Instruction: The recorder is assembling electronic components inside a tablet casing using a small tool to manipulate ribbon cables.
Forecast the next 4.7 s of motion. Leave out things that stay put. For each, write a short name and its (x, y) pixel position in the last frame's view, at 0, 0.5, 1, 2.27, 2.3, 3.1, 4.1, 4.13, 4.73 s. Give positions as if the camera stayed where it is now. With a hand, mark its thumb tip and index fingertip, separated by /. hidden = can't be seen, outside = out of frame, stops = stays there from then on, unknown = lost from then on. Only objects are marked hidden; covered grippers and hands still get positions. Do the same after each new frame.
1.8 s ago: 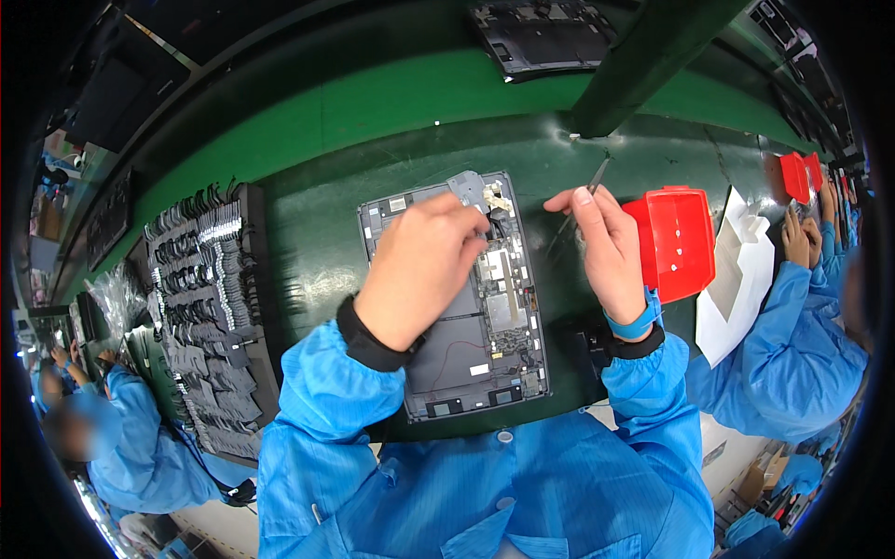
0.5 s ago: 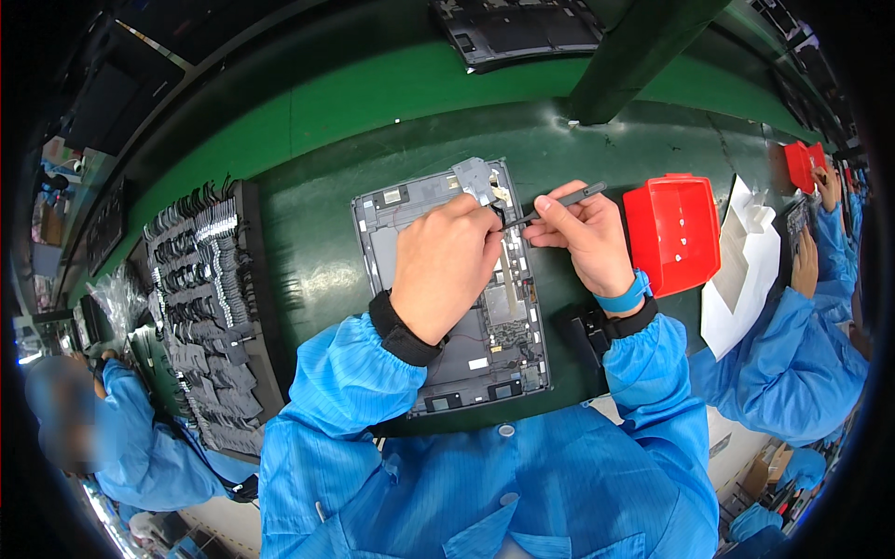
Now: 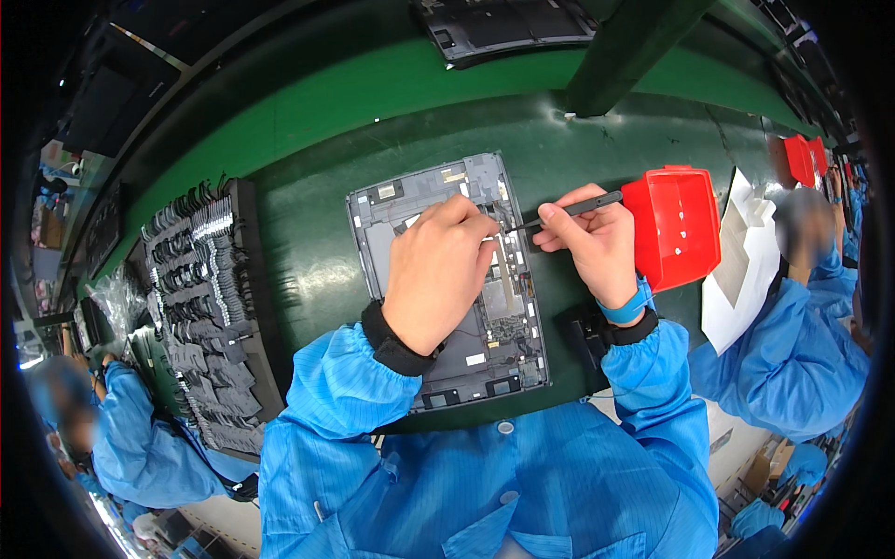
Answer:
left hand: (490, 244)/(488, 232) (490, 243)/(488, 234) (489, 242)/(486, 234) (492, 240)/(489, 229) (492, 241)/(489, 229) (488, 248)/(502, 226) stops
right hand: (542, 208)/(550, 207) (546, 207)/(552, 208) (543, 209)/(550, 210) (543, 208)/(552, 207) (543, 208)/(552, 207) (542, 210)/(552, 211) (547, 245)/(540, 231) (546, 246)/(537, 232) (539, 244)/(526, 233)

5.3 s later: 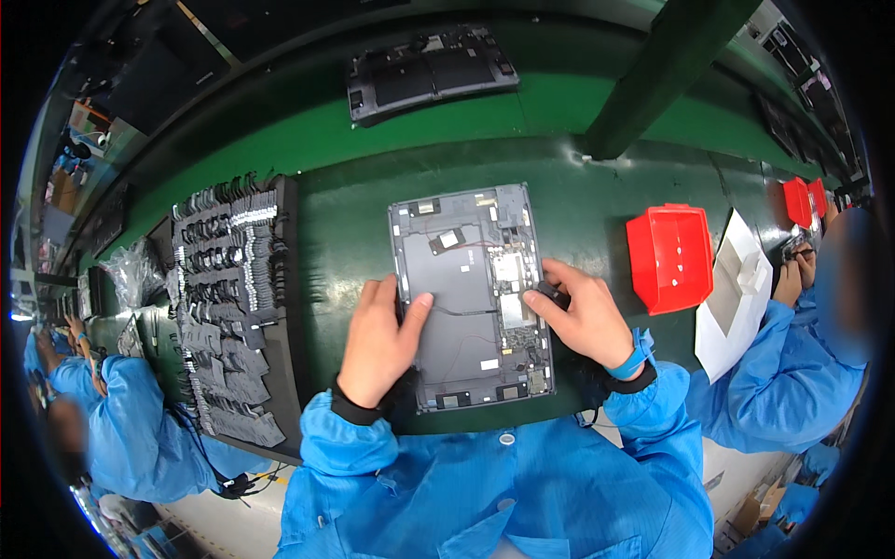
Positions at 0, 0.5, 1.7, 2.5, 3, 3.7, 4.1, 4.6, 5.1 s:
gray tablet casing with circuit board: (471, 298) (372, 97) (211, 154) stops
gray tablet casing with circuit board: (431, 74) (431, 74) (404, 66) (453, 283) stops
black tweezers: (551, 293) (596, 240) (583, 257) (564, 347) (544, 342) (539, 349) (529, 358) (520, 362) (545, 340)
left hand: (422, 298)/(403, 283) (305, 106)/(319, 109) (314, 92)/(318, 92) (444, 219)/(438, 213) (494, 351)/(497, 334) (494, 353)/(497, 349) (480, 366)/(489, 352) (480, 376)/(494, 358) (475, 384)/(498, 358)
right hand: (530, 296)/(536, 266) (568, 235)/(564, 222) (552, 259)/(551, 255) (541, 345)/(537, 332) (524, 345)/(521, 329) (520, 360)/(512, 343) (521, 362)/(521, 346) (521, 361)/(513, 349) (525, 351)/(514, 333)

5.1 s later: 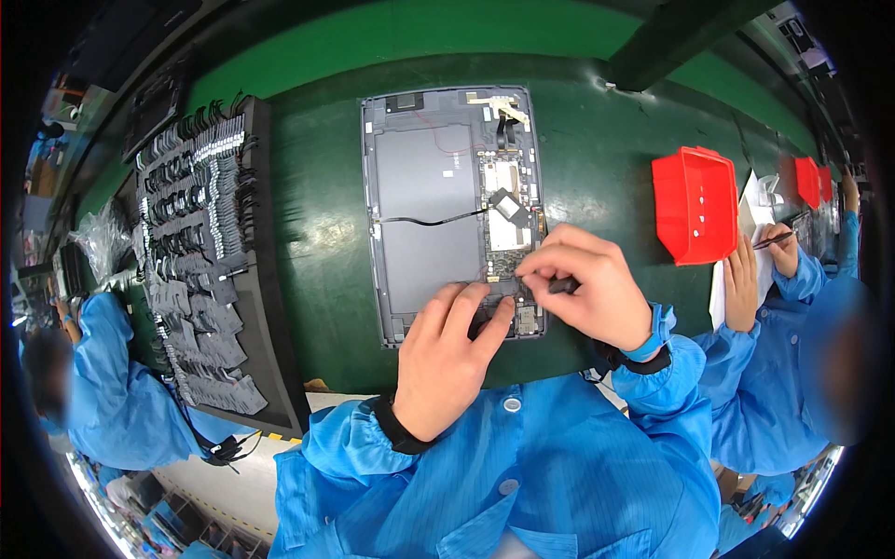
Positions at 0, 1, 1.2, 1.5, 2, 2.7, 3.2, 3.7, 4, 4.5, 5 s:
black tweezers: (562, 285) (548, 308) (543, 309) (570, 297) (583, 296) (577, 295) (582, 290) (579, 291) (616, 318) (587, 296) (580, 297)
left hand: (479, 335)/(507, 304) (475, 338)/(505, 302) (475, 337)/(507, 302) (477, 333)/(508, 298) (480, 327)/(521, 290) (481, 330)/(516, 292) (479, 330)/(510, 290) stops
right hand: (538, 297)/(527, 276) (532, 308)/(527, 292) (535, 308)/(531, 295) (541, 296)/(539, 278) (565, 297)/(562, 286) (557, 297)/(554, 283) (558, 290)/(557, 276) (556, 291)/(554, 278) (582, 318)/(587, 300) (564, 301)/(570, 286) (556, 301)/(564, 289)

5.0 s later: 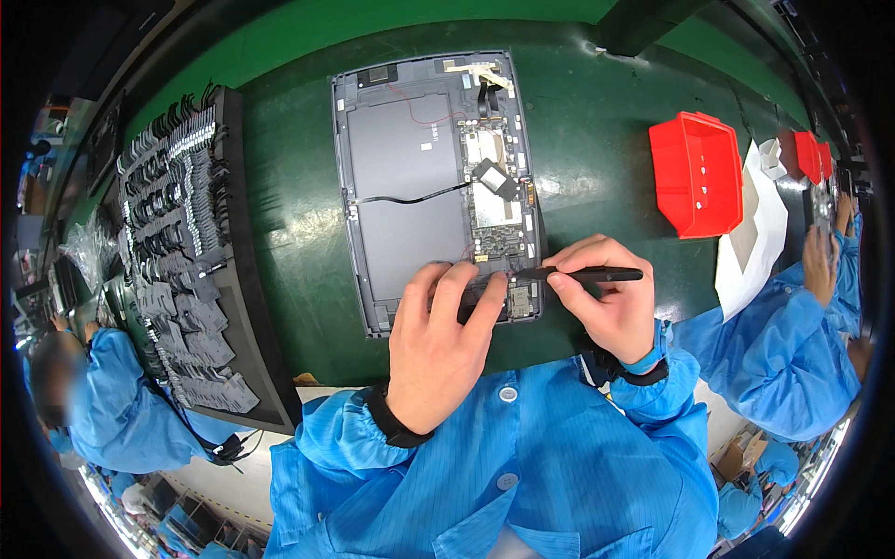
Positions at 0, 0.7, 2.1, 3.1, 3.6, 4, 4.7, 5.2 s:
black tweezers: (578, 275) (592, 266) (572, 214) (578, 191) (536, 122) (519, 111) (595, 124) (565, 131)
flat gray component with ribbon cable: hidden hidden (214, 357) (290, 289) (443, 61) (452, 65) (481, 75) (481, 78)
right hand: (551, 280)/(559, 267) (567, 269)/(578, 253) (546, 232)/(559, 205) (554, 195)/(560, 180) (522, 137)/(530, 113) (505, 134)/(526, 109) (598, 109)/(587, 111) (543, 128)/(543, 120)

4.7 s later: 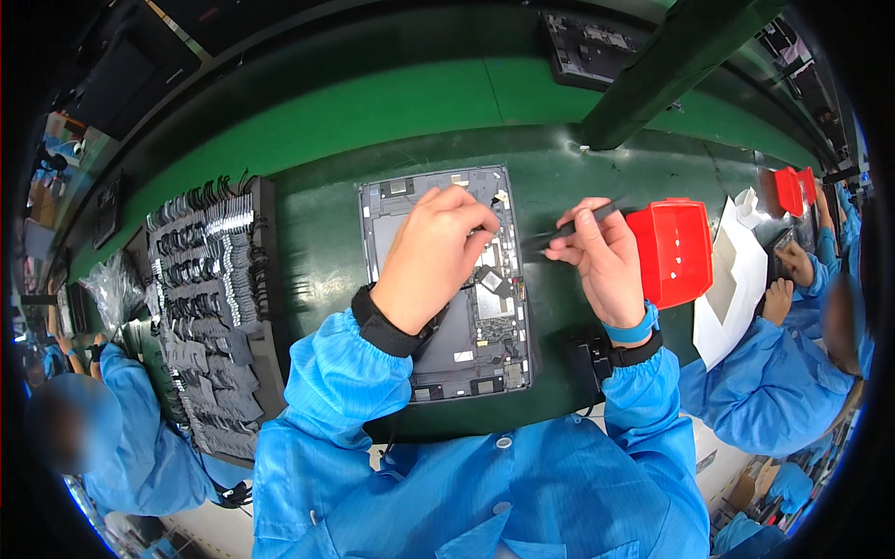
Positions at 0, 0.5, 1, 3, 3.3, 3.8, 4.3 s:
black tweezers: (576, 224) (552, 229) (547, 225) (558, 216) (556, 217) (560, 214) (565, 219)
right hand: (578, 212)/(570, 212) (533, 229)/(533, 220) (529, 225)/(533, 216) (541, 216)/(551, 207) (542, 216)/(550, 204) (540, 217)/(551, 208) (544, 220)/(555, 210)

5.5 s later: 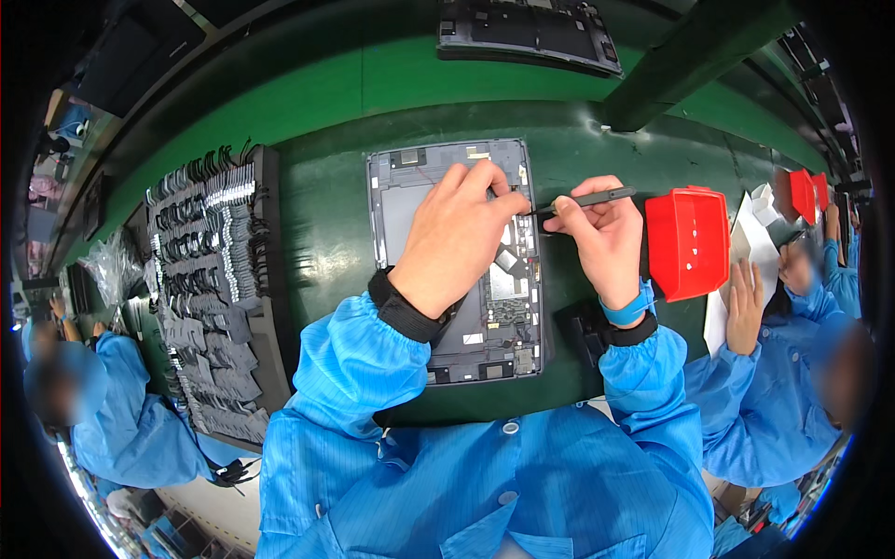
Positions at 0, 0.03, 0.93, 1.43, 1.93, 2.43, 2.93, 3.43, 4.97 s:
gray tablet casing with circuit board: (456, 263) (456, 263) (456, 263) (456, 263) (456, 263) (456, 263) (456, 263) (456, 263) (217, 104)
black tweezers: (582, 201) (581, 201) (577, 202) (606, 218) (569, 215) hidden hidden hidden (533, 238)
left hand: (495, 219)/(517, 207) (495, 220)/(516, 207) (495, 220)/(518, 207) (494, 219)/(516, 209) (497, 218)/(518, 208) (499, 218)/(520, 206) (499, 220)/(520, 209) (500, 215)/(520, 202) (220, 131)/(209, 123)
right hand: (558, 202)/(572, 192) (558, 202)/(572, 192) (556, 201)/(571, 193) (587, 219)/(591, 204) (567, 231)/(561, 202) (552, 227)/(544, 210) (551, 228)/(541, 215) (548, 227)/(536, 216) (515, 237)/(507, 238)

